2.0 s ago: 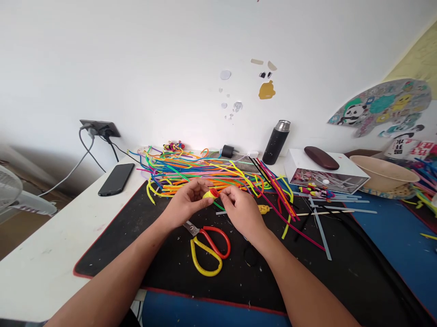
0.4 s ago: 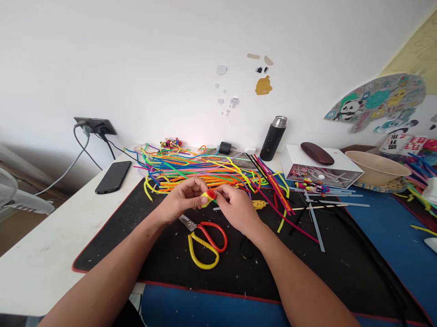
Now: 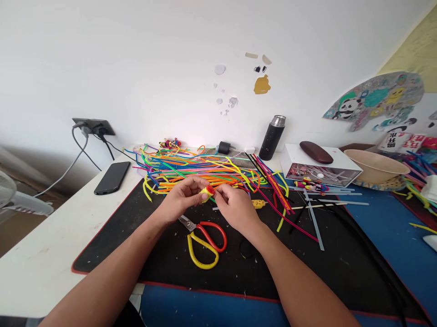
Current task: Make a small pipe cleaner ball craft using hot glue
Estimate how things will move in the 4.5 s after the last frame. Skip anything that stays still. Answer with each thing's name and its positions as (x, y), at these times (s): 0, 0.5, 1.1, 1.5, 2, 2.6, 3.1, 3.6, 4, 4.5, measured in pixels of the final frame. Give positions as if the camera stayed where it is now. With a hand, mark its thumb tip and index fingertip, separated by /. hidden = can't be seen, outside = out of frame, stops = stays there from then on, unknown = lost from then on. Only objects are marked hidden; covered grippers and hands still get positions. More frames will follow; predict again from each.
left hand: (209, 195)/(207, 187) (208, 193)/(209, 184) (207, 190)/(206, 184) (212, 195)/(211, 188) (214, 198)/(210, 185) (214, 201)/(208, 193) (208, 202)/(208, 196) (214, 201)/(215, 191) (214, 198)/(214, 189) (214, 195)/(212, 187)
right hand: (216, 193)/(215, 201) (215, 193)/(213, 198) (215, 192)/(214, 198) (214, 193)/(212, 197) (212, 194)/(211, 197) (212, 196)/(211, 195) (207, 199)/(213, 197) (212, 196)/(215, 191) (212, 195)/(214, 189) (214, 194)/(213, 186)

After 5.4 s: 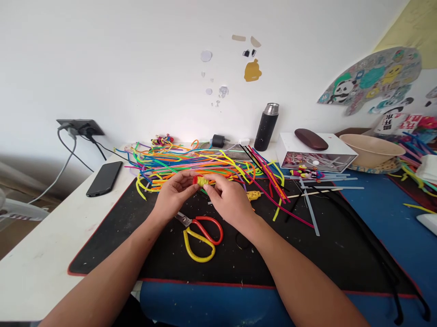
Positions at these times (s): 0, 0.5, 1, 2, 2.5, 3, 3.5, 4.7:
left hand: (202, 185)/(197, 177) (207, 191)/(204, 182) (204, 186)/(207, 178) (206, 187)/(204, 177) (204, 186)/(203, 173) (206, 189)/(203, 183) (204, 187)/(200, 181) (205, 187)/(200, 181)
right hand: (206, 186)/(204, 178) (211, 184)/(209, 186) (211, 185)/(211, 188) (213, 189)/(213, 191) (212, 189)/(212, 192) (210, 191)/(209, 194) (210, 191)/(209, 194) (206, 190)/(205, 194)

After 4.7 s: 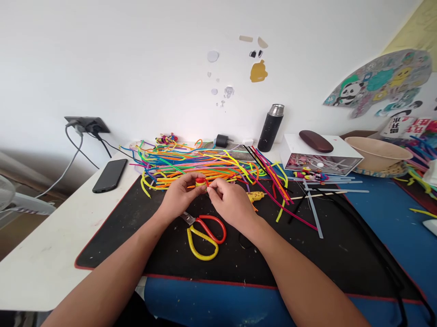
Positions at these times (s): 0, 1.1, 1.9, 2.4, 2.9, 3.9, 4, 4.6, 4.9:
left hand: (209, 186)/(204, 180) (204, 191)/(210, 186) (203, 194)/(212, 187) (205, 186)/(205, 180) (204, 190)/(209, 184) (208, 190)/(209, 184) (209, 191)/(210, 184) (210, 191)/(212, 178) (211, 188)/(210, 181)

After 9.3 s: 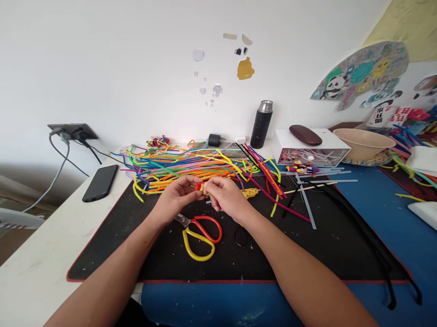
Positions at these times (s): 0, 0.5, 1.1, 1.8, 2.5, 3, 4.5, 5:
yellow and red pipe cleaner craft: (201, 187) (198, 185) (191, 178) (191, 181) (191, 180) (193, 182) (194, 192) (199, 197)
yellow hot glue gun: (249, 193) (249, 193) (249, 193) (238, 201) (247, 201) (246, 204) (210, 170) (210, 169)
left hand: (204, 193)/(201, 184) (202, 188)/(197, 181) (193, 180)/(188, 174) (192, 184)/(190, 176) (191, 183)/(189, 176) (193, 183)/(191, 177) (187, 196)/(191, 184) (194, 201)/(196, 190)
right hand: (205, 187)/(207, 194) (203, 180)/(203, 191) (208, 173)/(211, 184) (229, 210)/(238, 204) (246, 201)/(257, 204) (247, 206)/(258, 207) (207, 173)/(218, 174) (209, 171)/(212, 174)

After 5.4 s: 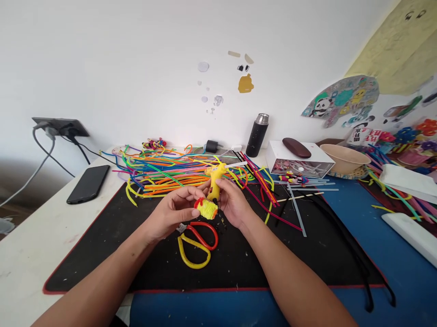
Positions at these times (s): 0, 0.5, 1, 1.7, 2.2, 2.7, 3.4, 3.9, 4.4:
yellow and red pipe cleaner craft: (206, 208) (206, 208) (200, 203) (175, 170) (177, 175) stops
yellow hot glue gun: (216, 179) (215, 177) (210, 170) (214, 176) (208, 181) stops
left hand: (200, 212)/(202, 201) (201, 212)/(202, 201) (195, 208)/(197, 196) (177, 174)/(170, 169) (181, 178)/(176, 171) (180, 179)/(177, 172) stops
right hand: (215, 180)/(212, 182) (215, 179)/(208, 180) (205, 170)/(205, 178) (205, 179)/(203, 190) (196, 185)/(201, 202) (194, 186)/(204, 203) (194, 187)/(202, 201) (193, 188)/(202, 200) (193, 187)/(199, 197)

